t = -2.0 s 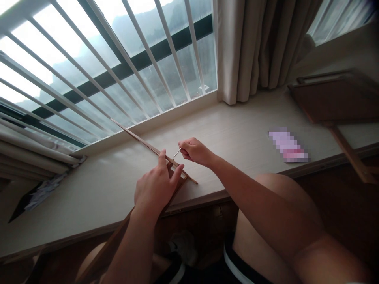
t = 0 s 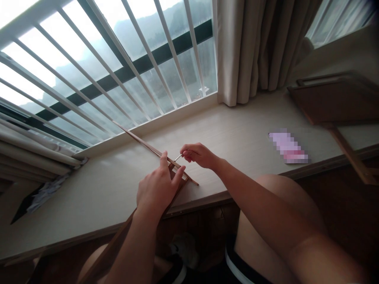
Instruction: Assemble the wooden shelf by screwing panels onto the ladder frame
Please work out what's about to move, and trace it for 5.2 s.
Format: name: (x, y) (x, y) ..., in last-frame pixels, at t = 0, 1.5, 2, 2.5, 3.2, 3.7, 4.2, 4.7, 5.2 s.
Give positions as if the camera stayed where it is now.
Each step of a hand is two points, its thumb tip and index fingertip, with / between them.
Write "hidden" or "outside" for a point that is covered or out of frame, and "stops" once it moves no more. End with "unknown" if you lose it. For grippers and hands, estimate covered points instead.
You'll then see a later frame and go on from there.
right hand: (183, 153)/(184, 159) (182, 150)/(183, 159) (178, 148)/(189, 159) (181, 143)/(191, 154) (181, 151)/(185, 159) (181, 151)/(185, 161) (182, 152)/(184, 160) (188, 154)/(178, 159) (187, 152)/(174, 154)

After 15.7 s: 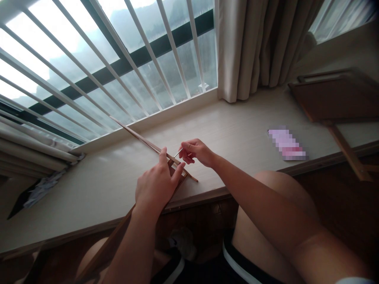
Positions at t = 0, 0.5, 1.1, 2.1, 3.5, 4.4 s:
right hand: (182, 143)/(181, 157) (182, 144)/(182, 157) (182, 143)/(183, 157) (181, 143)/(183, 159) (180, 145)/(184, 157) (179, 144)/(187, 151)

